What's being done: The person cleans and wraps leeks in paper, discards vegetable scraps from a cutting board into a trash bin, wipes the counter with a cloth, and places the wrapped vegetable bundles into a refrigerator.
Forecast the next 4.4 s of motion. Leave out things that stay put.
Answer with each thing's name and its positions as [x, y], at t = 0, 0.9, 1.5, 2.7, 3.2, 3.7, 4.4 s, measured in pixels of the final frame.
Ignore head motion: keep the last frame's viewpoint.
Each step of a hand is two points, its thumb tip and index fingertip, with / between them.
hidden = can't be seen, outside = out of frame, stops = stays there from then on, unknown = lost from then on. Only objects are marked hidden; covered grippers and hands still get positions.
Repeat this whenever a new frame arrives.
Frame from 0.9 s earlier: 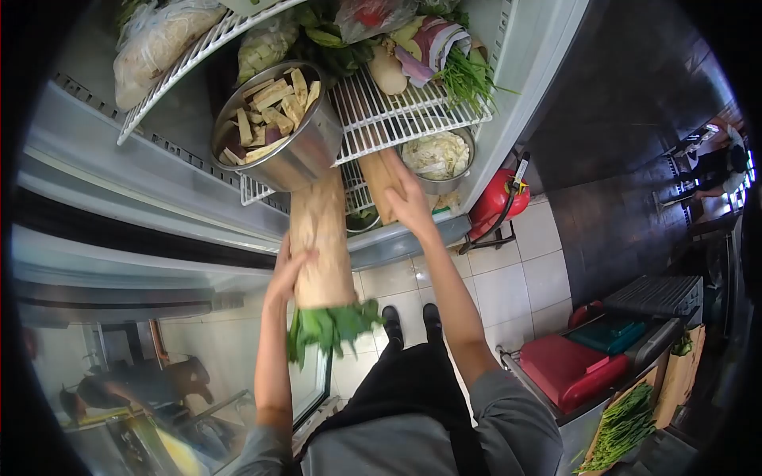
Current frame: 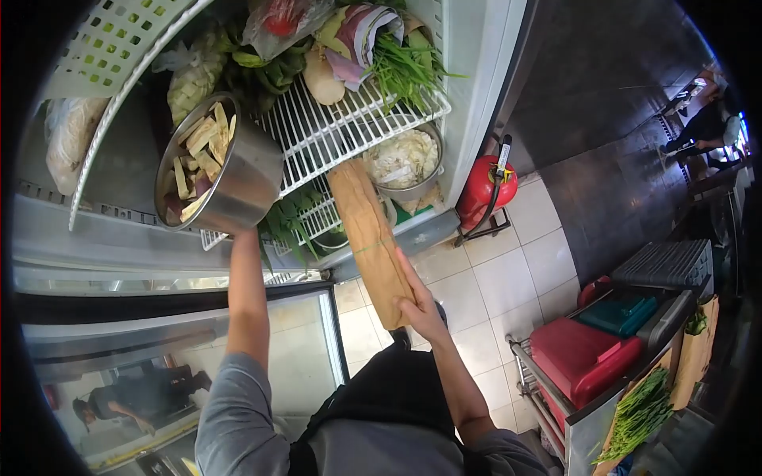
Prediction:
small knotted plastic bag of pale vegetables: hidden hidden hidden [384, 255] [428, 325] [444, 335] [323, 177]
clear bag of dark leafy greens: hidden hidden hidden hidden hidden [317, 246] [289, 286]
left hand: [225, 178]/[222, 178] [241, 180]/[235, 176] [285, 144]/[278, 137] [352, 233]/[350, 212] [291, 138]/[294, 129] [300, 277]/[303, 260] [289, 314]/[280, 291]
right hand: [397, 302]/[398, 252] [280, 200]/[278, 183] [450, 357]/[449, 350] [383, 302]/[395, 271] [428, 356]/[432, 336] [443, 366]/[451, 345] [329, 202]/[344, 186]

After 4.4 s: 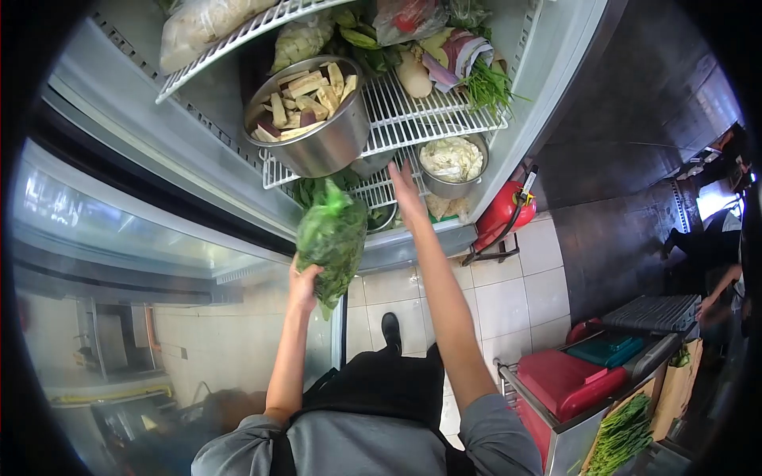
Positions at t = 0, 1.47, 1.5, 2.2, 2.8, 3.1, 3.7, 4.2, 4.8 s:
clear bag of dark leafy greens: [331, 244] [408, 345] [399, 346] [377, 369] [358, 388] [357, 387] [337, 389] [338, 415] [341, 373]
wide brown paper-wrapped vegetable bundle: [675, 387] [675, 387] [675, 387] [668, 396] [691, 368] [682, 365] [666, 390] stops
left hand: [324, 271]/[320, 248] [402, 349]/[403, 326] [395, 350]/[396, 327] [359, 383]/[353, 363] [354, 393]/[355, 374] [345, 394]/[350, 377] [338, 400]/[334, 384] [331, 427]/[329, 402] [320, 406]/[318, 382]
right hand: [393, 175]/[400, 168] [579, 405]/[585, 393] [591, 409]/[596, 398] [660, 408]/[685, 391] [684, 385]/[708, 362] [673, 377]/[695, 354] [657, 397]/[681, 382] [528, 310]/[519, 274] [373, 146]/[394, 144]

